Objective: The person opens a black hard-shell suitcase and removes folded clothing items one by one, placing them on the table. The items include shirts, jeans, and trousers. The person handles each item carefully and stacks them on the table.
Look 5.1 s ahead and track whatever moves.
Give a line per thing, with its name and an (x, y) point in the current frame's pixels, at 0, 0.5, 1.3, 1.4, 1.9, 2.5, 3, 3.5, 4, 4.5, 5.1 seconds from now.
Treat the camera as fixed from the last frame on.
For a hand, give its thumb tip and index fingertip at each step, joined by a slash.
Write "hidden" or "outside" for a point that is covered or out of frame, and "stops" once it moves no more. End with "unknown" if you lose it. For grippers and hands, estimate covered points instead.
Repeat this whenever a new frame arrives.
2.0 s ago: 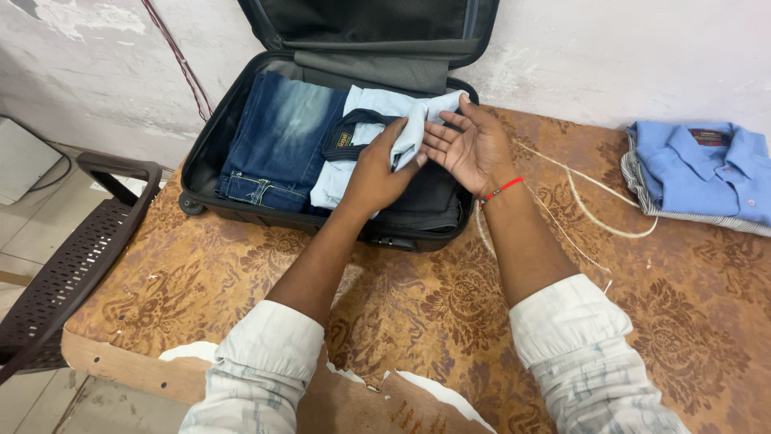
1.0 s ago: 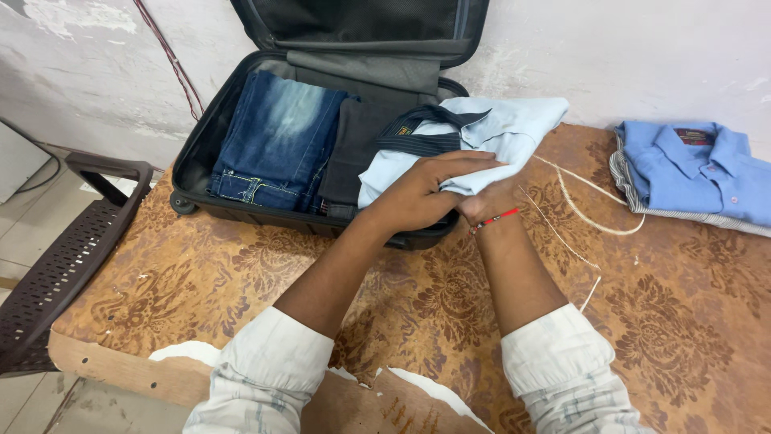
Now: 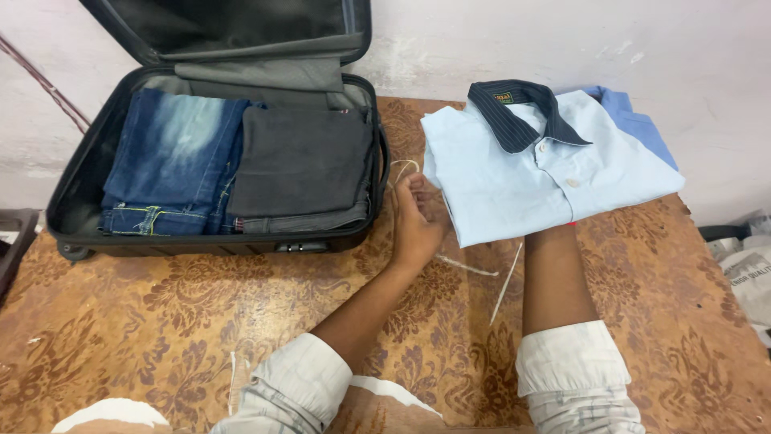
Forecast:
light blue shirt with dark collar: (545, 166) (550, 183) (625, 111) (620, 104) (601, 121) (602, 126) stops
left hand: (449, 210)/(421, 176) (460, 162)/(488, 147) (588, 70)/(589, 63) (588, 81)/(576, 76) (558, 136)/(547, 133) (568, 151)/(535, 127) (575, 179)/(568, 136) (565, 186)/(543, 133) (511, 200)/(508, 166) (393, 152)/(395, 133) (337, 153)/(336, 148)
right hand: (589, 123)/(532, 99) (626, 151)/(571, 126) (756, 96)/(708, 84) (741, 95)/(697, 91) (657, 131)/(665, 126) (661, 136)/(711, 135) (626, 132)/(637, 131) (625, 158)/(659, 159) (526, 171)/(548, 167) (403, 140)/(395, 140) (340, 127)/(343, 128)

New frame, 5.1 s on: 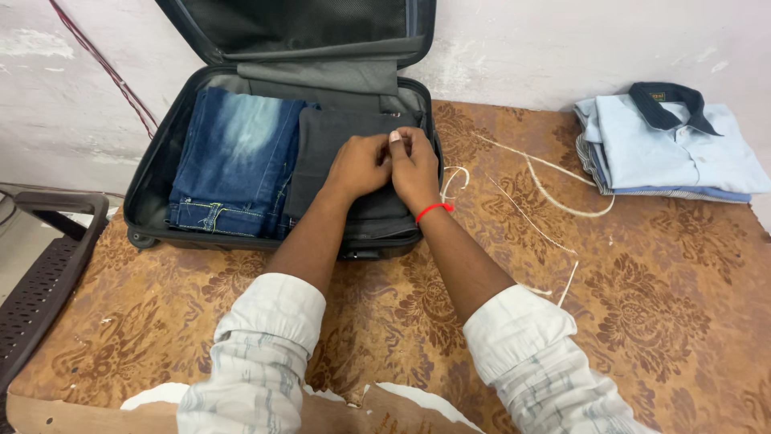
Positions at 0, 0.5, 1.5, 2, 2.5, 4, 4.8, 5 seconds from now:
dark gray folded trousers: (343, 169) (349, 166) (362, 149) (360, 151) (361, 155) (363, 138) (548, 206) (547, 221)
left hand: (389, 159)/(388, 153) (383, 217)/(389, 177) (312, 139)/(304, 129) (310, 146)/(316, 141) (346, 171)/(352, 160) (338, 128)/(384, 107) (491, 182)/(520, 184) (472, 178)/(491, 189)
right hand: (394, 133)/(397, 133) (402, 132)/(400, 137) (370, 233)/(366, 189) (378, 223)/(362, 194) (385, 197)/(376, 156) (420, 102)/(427, 85) (646, 204)/(591, 176) (646, 207)/(593, 182)

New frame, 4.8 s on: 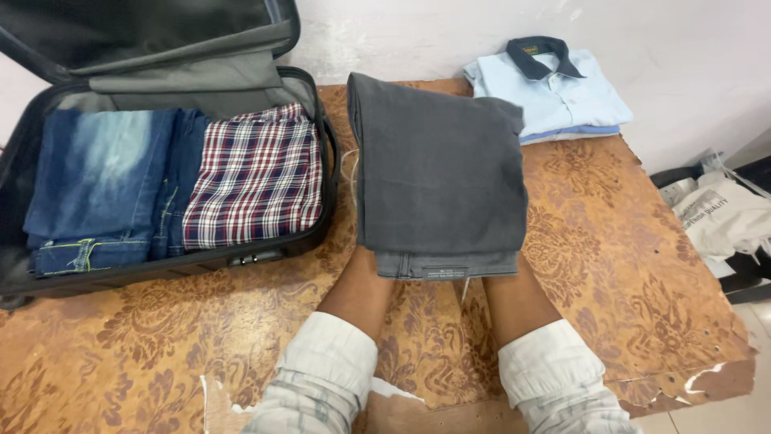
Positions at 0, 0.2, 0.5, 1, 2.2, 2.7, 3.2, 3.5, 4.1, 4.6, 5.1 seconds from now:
dark gray folded trousers: (440, 178) (445, 193) (430, 205) (422, 111) (415, 119) stops
left hand: (386, 164)/(417, 161) (373, 164)/(397, 170) (386, 174)/(384, 177) (396, 123)/(369, 107) (390, 150)/(384, 119) (407, 137)/(384, 112) stops
right hand: (524, 160)/(476, 142) (526, 162)/(480, 147) (468, 164)/(455, 168) (460, 103)/(478, 81) (435, 148)/(440, 120) (425, 120)/(448, 99) (414, 105)/(444, 83) (414, 103)/(438, 70) (412, 106)/(444, 72) (416, 102)/(444, 72) (407, 107)/(426, 84)

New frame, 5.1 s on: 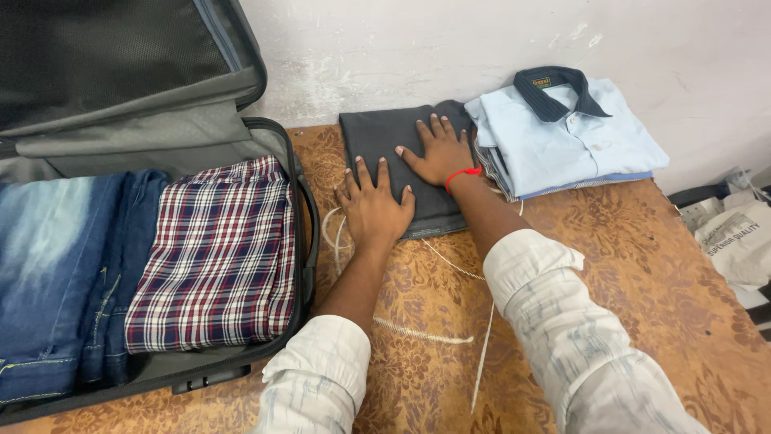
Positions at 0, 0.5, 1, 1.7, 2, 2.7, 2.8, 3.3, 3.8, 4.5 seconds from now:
red and navy plaid garment: (217, 258) (217, 258) (217, 258) (217, 258) (217, 258) (217, 258) (217, 258) (210, 260) (207, 261) (207, 224)
left hand: (406, 190)/(379, 160) (408, 189)/(381, 163) (401, 203)/(384, 182) (406, 250)/(362, 210) (407, 273)/(368, 233) (217, 341)/(213, 312) (223, 348)/(225, 303) (231, 338)/(239, 285) (221, 326)/(228, 273) (170, 266)/(148, 241)
right hand: (403, 151)/(425, 121) (416, 186)/(431, 152) (434, 196)/(450, 167) (438, 241)/(461, 201) (428, 257)/(455, 220) (215, 310)/(211, 278) (212, 296)/(211, 267) (226, 284)/(225, 261) (242, 279)/(236, 259) (270, 271)/(265, 247)

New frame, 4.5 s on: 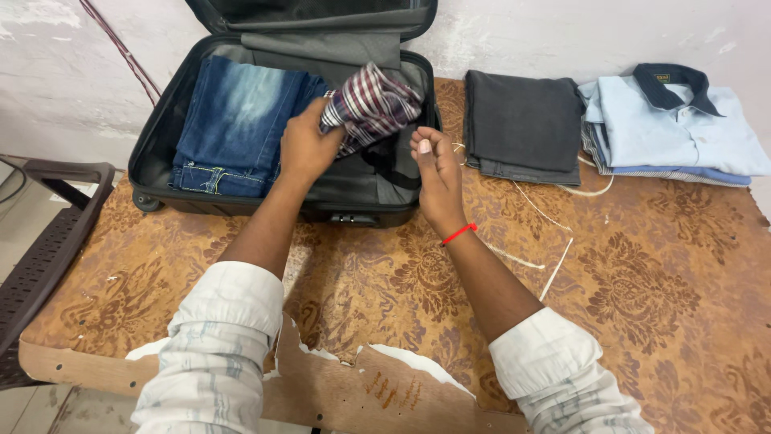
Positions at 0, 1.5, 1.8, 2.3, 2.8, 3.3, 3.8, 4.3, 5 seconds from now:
red and navy plaid garment: (371, 108) (510, 163) (561, 171) (613, 190) (562, 162) (514, 113) (522, 116) (521, 112) (521, 122)
left hand: (346, 127)/(336, 106) (493, 193)/(470, 142) (511, 197)/(466, 135) (537, 218)/(524, 184) (497, 186)/(495, 158) (475, 129)/(458, 113) (483, 123)/(471, 103) (510, 124)/(511, 104) (506, 132)/(496, 110)
right hand: (423, 142)/(416, 130) (529, 132)/(487, 114) (588, 140)/(543, 118) (657, 159)/(612, 132) (649, 91)/(610, 81) (567, 114)/(572, 106) (575, 129)/(600, 106) (517, 128)/(518, 110) (516, 115)/(533, 92)

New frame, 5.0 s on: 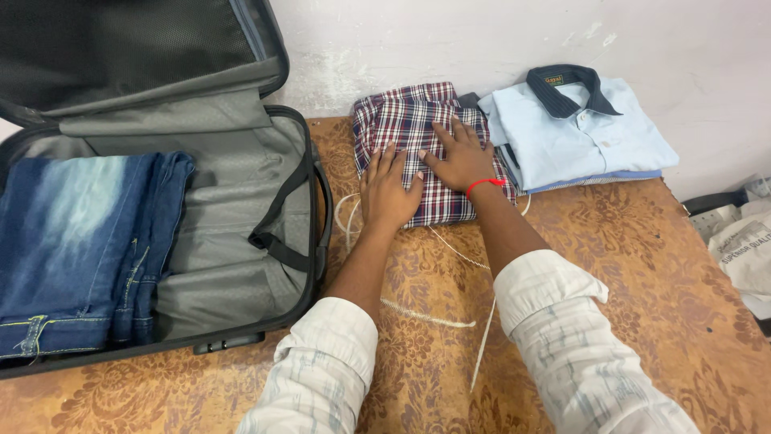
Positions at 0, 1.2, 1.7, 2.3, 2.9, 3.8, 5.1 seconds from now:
faded blue jeans: (70, 251) (70, 251) (70, 251) (70, 251) (70, 251) (68, 246) (70, 227)
left hand: (417, 175)/(402, 151) (411, 211)/(394, 176) (411, 236)/(401, 193) (404, 278)/(383, 231) (425, 339)/(417, 299) (173, 252)/(111, 217) (66, 233)/(56, 240)
right hand: (424, 154)/(438, 124) (459, 214)/(478, 181) (447, 228)/(483, 185) (457, 263)/(506, 221) (437, 241)/(465, 207) (384, 225)/(382, 218) (205, 283)/(218, 261)

